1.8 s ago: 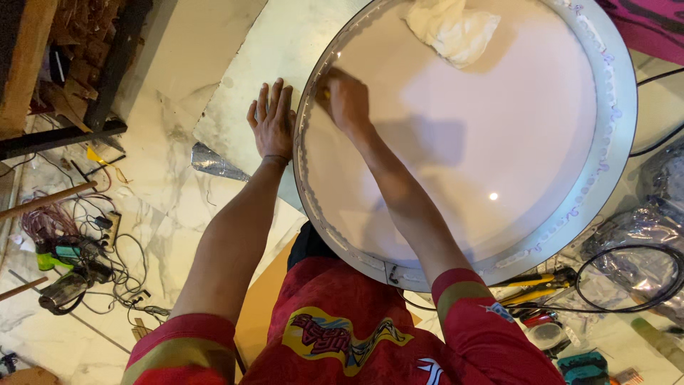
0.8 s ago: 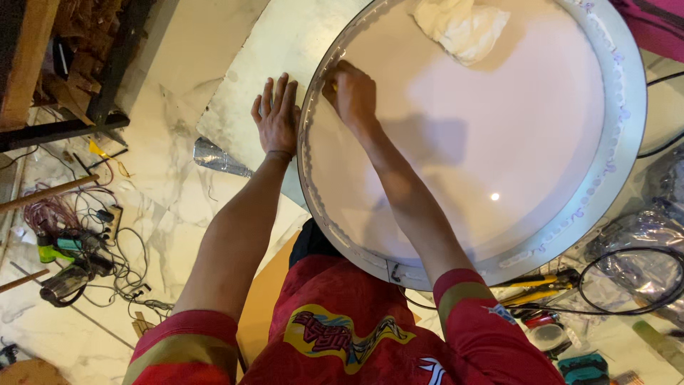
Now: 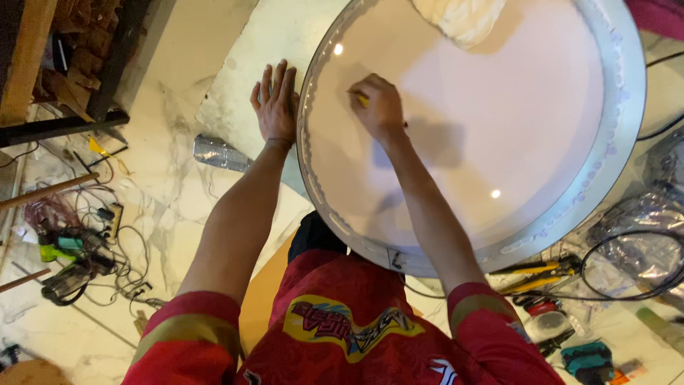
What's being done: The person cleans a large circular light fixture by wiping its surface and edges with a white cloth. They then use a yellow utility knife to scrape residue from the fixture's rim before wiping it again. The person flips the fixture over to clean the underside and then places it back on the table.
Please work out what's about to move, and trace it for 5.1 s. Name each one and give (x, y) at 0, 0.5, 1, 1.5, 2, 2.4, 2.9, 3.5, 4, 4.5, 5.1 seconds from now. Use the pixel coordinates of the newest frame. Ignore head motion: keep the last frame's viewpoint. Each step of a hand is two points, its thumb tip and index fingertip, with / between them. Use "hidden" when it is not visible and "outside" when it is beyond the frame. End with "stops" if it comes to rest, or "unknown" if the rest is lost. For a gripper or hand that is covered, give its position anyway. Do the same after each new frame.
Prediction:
large round light fixture: (471, 109) (471, 109) (469, 115) (466, 115) (467, 111) (468, 112) (467, 112) (466, 113) (453, 96) (455, 117) (461, 129)
white cloth: (461, 16) (461, 16) (461, 16) (461, 16) (461, 16) (461, 16) (461, 16) (461, 16) (461, 16) (461, 16) outside
yellow utility knife: (369, 104) (350, 114) (351, 110) (344, 118) (345, 115) (345, 125) (346, 128) (367, 159) (599, 284) (535, 267) (524, 256)
left hand: (291, 97)/(293, 70) (288, 97)/(291, 72) (308, 178)/(305, 158) (308, 181)/(308, 160) (308, 177)/(301, 156) (309, 176)/(301, 157) (309, 178)/(304, 158) (311, 174)/(306, 156) (311, 160)/(312, 148) (311, 165)/(308, 150) (307, 158)/(302, 140)
right hand: (353, 97)/(347, 96) (311, 106)/(313, 106) (321, 111)/(312, 101) (312, 109)/(308, 106) (312, 112)/(311, 111) (312, 119)/(310, 120) (312, 128)/(312, 129) (352, 156)/(351, 152) (578, 256)/(582, 254) (558, 249)/(561, 249) (417, 24)/outside

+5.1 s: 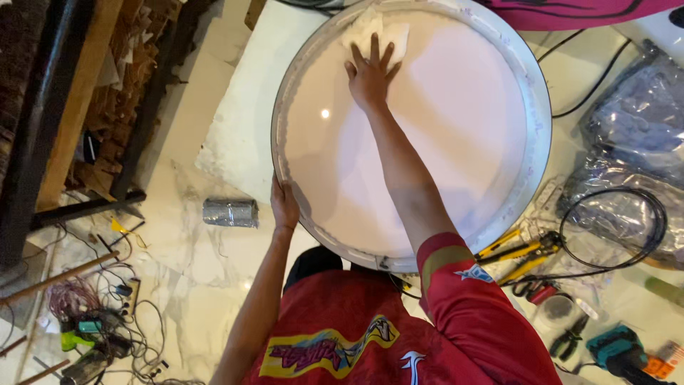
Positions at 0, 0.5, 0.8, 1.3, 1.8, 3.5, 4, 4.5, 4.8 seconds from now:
white cloth: (375, 36) (446, 26) (356, 34) (309, 130) (294, 123) (385, 175) (480, 118) (480, 149) (489, 79)
right hand: (352, 62)/(354, 40) (414, 41)/(429, 18) (341, 57)/(339, 34) (336, 142)/(318, 132) (302, 136)/(290, 131) (394, 183)/(382, 167) (472, 143)/(475, 111) (462, 162)/(479, 149) (475, 83)/(503, 71)

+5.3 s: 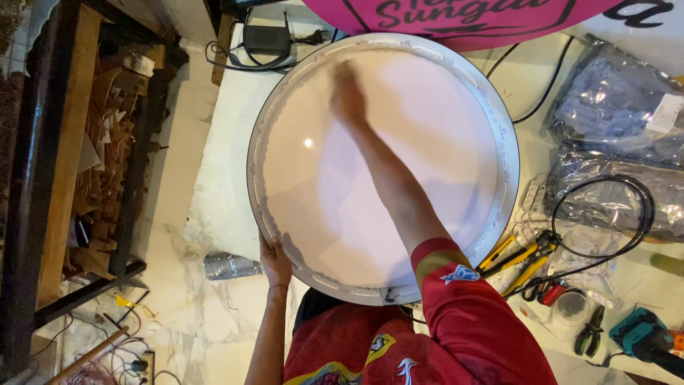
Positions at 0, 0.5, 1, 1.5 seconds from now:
white cloth: (343, 73) (352, 71) (477, 140) (545, 186)
left hand: (273, 237)/(262, 225) (270, 239)/(261, 229) (269, 235)/(262, 224) (271, 217)/(262, 211)
right hand: (342, 94)/(333, 73) (356, 78)/(344, 62) (468, 145)/(483, 129) (547, 183)/(549, 181)

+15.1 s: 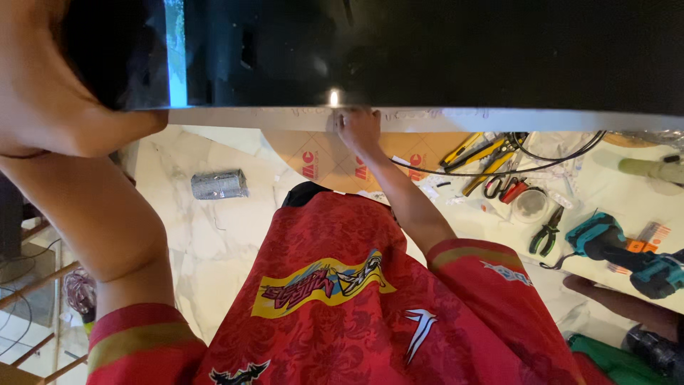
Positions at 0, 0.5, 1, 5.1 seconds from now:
right hand: (339, 114)/(342, 118) (352, 111)/(352, 103) (360, 136)/(353, 120) (359, 120)/(349, 100)

